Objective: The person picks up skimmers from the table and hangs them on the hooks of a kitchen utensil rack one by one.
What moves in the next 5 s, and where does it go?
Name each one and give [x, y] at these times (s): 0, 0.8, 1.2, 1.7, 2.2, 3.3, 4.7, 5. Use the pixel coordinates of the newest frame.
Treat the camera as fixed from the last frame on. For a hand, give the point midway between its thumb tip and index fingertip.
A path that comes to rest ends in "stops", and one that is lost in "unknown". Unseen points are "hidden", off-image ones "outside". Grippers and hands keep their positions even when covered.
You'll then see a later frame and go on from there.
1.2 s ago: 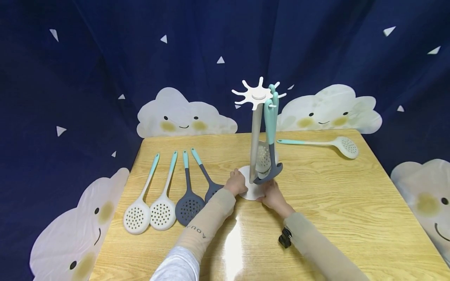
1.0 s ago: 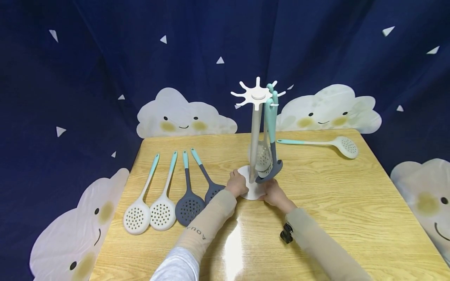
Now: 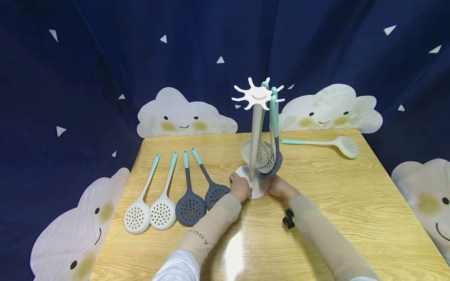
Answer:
left hand: [248, 187] [244, 178] [245, 179] [246, 178] [245, 180] [247, 185] stops
right hand: [267, 183] [259, 186] [257, 188] [257, 188] [257, 187] [260, 186] [261, 189] [269, 185]

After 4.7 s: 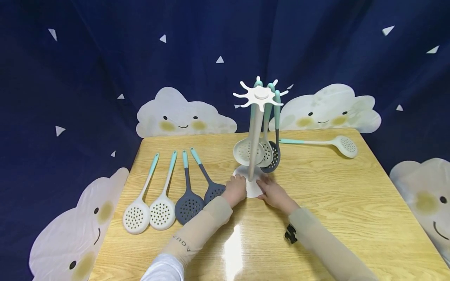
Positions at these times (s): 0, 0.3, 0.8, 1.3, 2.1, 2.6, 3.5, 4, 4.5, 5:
left hand: [245, 186] [246, 187] [248, 138] [243, 108] stops
right hand: [260, 188] [269, 185] [288, 165] [297, 153] [304, 148] stops

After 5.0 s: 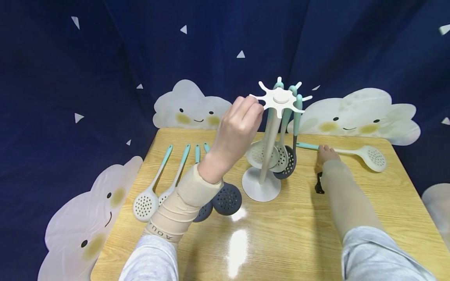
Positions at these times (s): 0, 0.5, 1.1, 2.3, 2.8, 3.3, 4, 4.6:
white skimmer with teal handle: [345, 151] [345, 153] [344, 160] [343, 157] [338, 159] [331, 162] [322, 160] [311, 159]
right hand: [323, 153] [322, 154] [321, 157] [324, 149] [322, 147] [323, 146] [319, 143] [308, 144]

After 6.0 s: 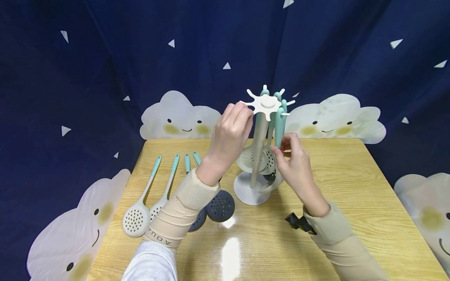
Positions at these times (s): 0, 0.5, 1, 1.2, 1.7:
left hand: [252, 114] [251, 114] [251, 114] [252, 115] [241, 113]
right hand: [277, 144] [275, 144] [276, 144] [285, 137] [296, 106]

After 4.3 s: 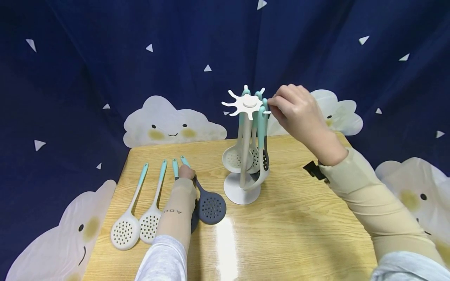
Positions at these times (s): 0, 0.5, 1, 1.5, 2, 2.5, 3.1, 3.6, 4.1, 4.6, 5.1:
dark gray skimmer with teal handle: [198, 184] [200, 183] [205, 178] [208, 171] [210, 161] [213, 158] [231, 162] [239, 166] [242, 165] [243, 163] [244, 160]
left hand: [193, 172] [196, 167] [204, 159] [210, 148] [212, 144] [215, 143] [236, 151] [244, 154] [246, 154] [247, 152] [248, 149]

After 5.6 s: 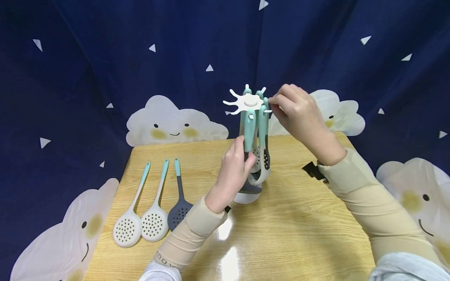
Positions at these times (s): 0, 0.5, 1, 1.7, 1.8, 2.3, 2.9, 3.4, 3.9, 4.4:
left hand: [250, 146] [250, 146] [247, 144] [211, 132] [205, 133] [185, 151] [180, 167] [182, 174] stops

